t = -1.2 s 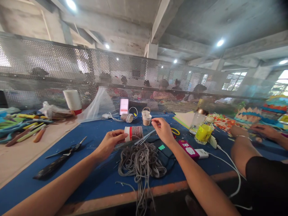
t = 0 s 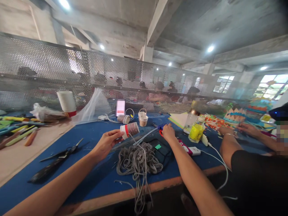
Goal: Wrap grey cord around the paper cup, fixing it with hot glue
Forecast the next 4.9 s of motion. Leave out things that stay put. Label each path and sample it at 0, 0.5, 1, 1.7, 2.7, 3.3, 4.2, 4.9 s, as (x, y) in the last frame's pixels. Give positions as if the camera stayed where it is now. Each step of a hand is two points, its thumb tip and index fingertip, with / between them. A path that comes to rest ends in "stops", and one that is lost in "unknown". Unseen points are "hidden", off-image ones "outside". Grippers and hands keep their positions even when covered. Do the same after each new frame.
cord-wrapped paper cup with red stripe: (130, 130) (128, 129) (127, 129) (125, 126) stops
blue hot glue gun: (162, 129) (168, 118) (150, 117) (141, 131) (139, 133) stops
left hand: (125, 133)/(126, 133) (122, 131)/(124, 131) (122, 131)/(124, 130) (121, 130)/(123, 128) stops
right hand: (165, 130)/(165, 127) (167, 119)/(169, 119) (147, 123)/(146, 125) (137, 138)/(136, 140) (136, 140)/(137, 142) (135, 141)/(138, 142) stops

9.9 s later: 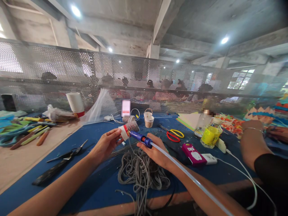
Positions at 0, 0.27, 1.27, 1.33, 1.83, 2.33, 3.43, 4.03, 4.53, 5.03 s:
cord-wrapped paper cup with red stripe: (128, 130) (129, 130) (130, 130) (130, 130) (130, 131) (128, 130) (130, 131) (130, 130) (133, 134) (134, 136)
blue hot glue gun: (142, 139) (142, 139) (144, 138) (144, 138) (148, 132) (174, 118) (169, 130) stops
left hand: (122, 131)/(125, 129) (123, 131)/(125, 130) (124, 132)/(127, 131) (124, 132)/(127, 131) (124, 132)/(125, 131) (121, 131)/(123, 129) (123, 132)/(126, 129) (125, 133)/(126, 130) (129, 136)/(131, 133) (130, 137)/(132, 134)
right hand: (139, 144)/(146, 146) (139, 144)/(146, 146) (140, 143)/(145, 145) (140, 143)/(145, 145) (144, 137)/(145, 134) (170, 121)/(170, 120) (171, 130)/(172, 128) (133, 151)/(132, 150) (141, 139)/(140, 139) (139, 135)/(138, 135)

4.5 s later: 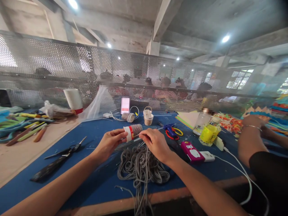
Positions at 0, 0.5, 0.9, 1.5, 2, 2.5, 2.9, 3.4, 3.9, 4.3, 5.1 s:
cord-wrapped paper cup with red stripe: (133, 132) (134, 134) (134, 135) (136, 135) stops
left hand: (128, 133)/(131, 130) (129, 134)/(132, 132) (129, 134)/(132, 132) (130, 137)/(133, 133) (131, 138)/(134, 133) (131, 138)/(134, 133) (130, 139)/(134, 133) (131, 139)/(134, 134) (130, 139)/(133, 135) (130, 139)/(133, 136) (130, 139)/(133, 137)
right hand: (141, 137)/(140, 136) (138, 132)/(138, 132) (137, 129)/(136, 129) (138, 127)/(138, 128) (139, 127)/(138, 128) (139, 126)/(138, 127) (139, 127)/(139, 128) stops

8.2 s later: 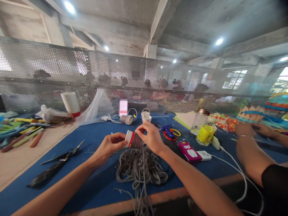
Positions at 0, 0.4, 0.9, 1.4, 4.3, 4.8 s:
cord-wrapped paper cup with red stripe: (134, 140) (134, 141) (134, 141) (134, 142) (123, 135) (129, 133)
left hand: (128, 142)/(130, 141) (128, 142)/(130, 141) (128, 143)/(130, 141) (129, 143)/(130, 142) (120, 131)/(123, 132) (121, 133)/(124, 132)
right hand: (137, 130)/(137, 132) (137, 131)/(137, 132) (136, 132)/(137, 133) (136, 132)/(137, 134) (123, 154)/(125, 143) (137, 129)/(135, 130)

